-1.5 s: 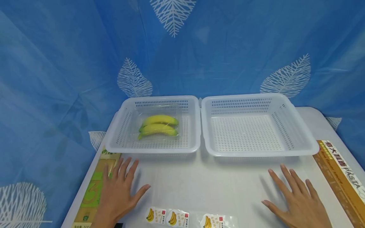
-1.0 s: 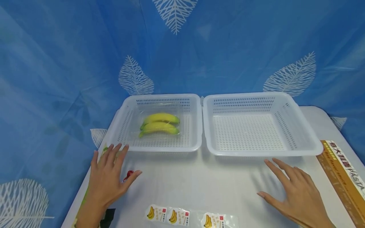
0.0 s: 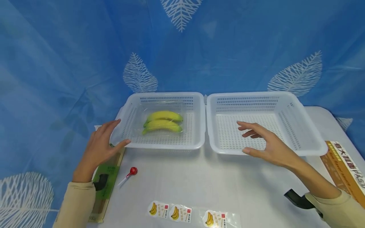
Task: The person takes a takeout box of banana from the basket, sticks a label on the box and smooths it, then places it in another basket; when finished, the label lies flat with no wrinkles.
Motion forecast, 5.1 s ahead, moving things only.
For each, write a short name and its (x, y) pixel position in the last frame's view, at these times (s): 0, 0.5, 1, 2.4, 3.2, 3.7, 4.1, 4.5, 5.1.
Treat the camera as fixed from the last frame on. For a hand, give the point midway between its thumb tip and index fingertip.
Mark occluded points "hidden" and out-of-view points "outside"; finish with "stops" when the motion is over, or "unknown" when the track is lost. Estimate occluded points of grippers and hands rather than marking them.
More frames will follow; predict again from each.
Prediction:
clear plastic box of bananas: (162, 120) (162, 120) (162, 120) (162, 120) (162, 118) (166, 112) (175, 115) (185, 127) (204, 155)
right hand: (242, 137) (223, 124) (203, 116) (176, 115) (179, 112) (188, 106) (203, 110) (218, 123) (241, 152)

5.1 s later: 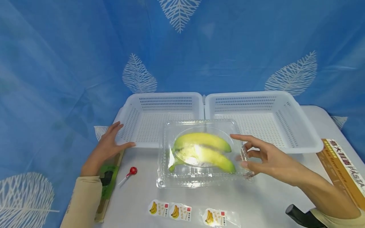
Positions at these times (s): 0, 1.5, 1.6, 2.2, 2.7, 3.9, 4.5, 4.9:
clear plastic box of bananas: (202, 153) (213, 182) stops
strip of banana labels on backing: (194, 214) (194, 214) (194, 214) (194, 214) (195, 214) (184, 222) (199, 218) (211, 193)
banana label sticker: (215, 217) (215, 217) (215, 217) (215, 217) (215, 217) (205, 219) (212, 224) (217, 213)
left hand: (128, 135) (130, 135) (130, 135) (159, 175) (169, 197) outside (179, 205) (192, 173)
right hand: (238, 150) (241, 184) (240, 184) (240, 185) (243, 186) (245, 189) (239, 188) (221, 191)

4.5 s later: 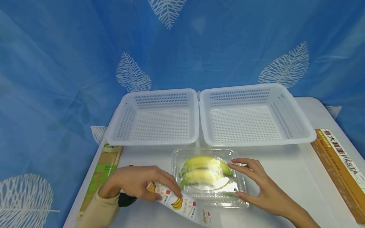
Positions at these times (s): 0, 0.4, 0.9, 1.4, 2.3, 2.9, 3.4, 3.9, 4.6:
strip of banana labels on backing: (194, 212) (206, 187) (203, 177) (212, 162) (217, 144) (218, 143) (219, 141) (220, 138) (230, 137)
banana label sticker: (207, 217) (212, 206) (217, 194) (222, 183) (219, 166) (219, 164) (218, 163) (214, 158) (205, 169)
left hand: (172, 199) (185, 168) (190, 146) (193, 124) (211, 164) (213, 167) (213, 167) (206, 164) (199, 174)
right hand: (233, 181) (215, 184) (212, 178) (215, 165) (221, 148) (223, 147) (223, 145) (226, 144) (235, 145)

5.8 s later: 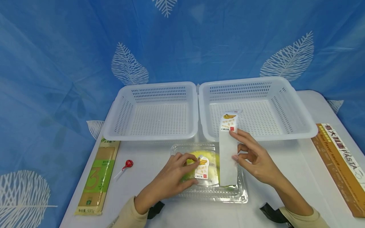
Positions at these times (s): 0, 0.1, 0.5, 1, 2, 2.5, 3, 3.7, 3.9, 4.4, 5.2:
strip of banana labels on backing: (228, 138) (228, 138) (228, 140) (227, 140) (217, 174) (216, 173) (212, 174) (198, 178) (185, 182) (176, 200) (173, 209)
left hand: (202, 173) (201, 173) (202, 173) (203, 181) (207, 160) (199, 160) (192, 165) (172, 173) (160, 179) (151, 196) (151, 208)
right hand: (234, 146) (234, 147) (234, 148) (233, 149) (227, 176) (228, 176) (227, 177) (230, 183) (235, 179) (235, 177) (234, 183)

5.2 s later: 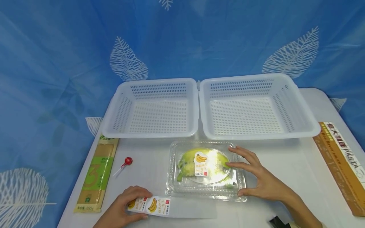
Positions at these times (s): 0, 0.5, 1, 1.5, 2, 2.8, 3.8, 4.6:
clear plastic box of bananas: (205, 168) (205, 168) (205, 168) (205, 168) (206, 168) (203, 173) (194, 153) (217, 118)
banana label sticker: (201, 164) (201, 164) (201, 164) (201, 164) (204, 167) (201, 174) (193, 155) (217, 114)
left hand: (150, 206) (153, 203) (153, 191) (171, 176) (176, 180) (172, 186) (150, 166) (176, 127)
right hand: (234, 182) (233, 182) (253, 162) (303, 129) stops

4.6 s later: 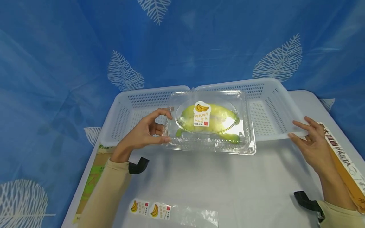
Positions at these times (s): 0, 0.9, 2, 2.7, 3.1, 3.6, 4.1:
clear plastic box of bananas: (209, 121) (224, 104) (237, 104) (240, 112) stops
banana label sticker: (202, 114) (219, 96) (235, 96) (241, 105) (239, 108) stops
left hand: (170, 131) (193, 108) (214, 106) (225, 116) (224, 120) (223, 119) (211, 127)

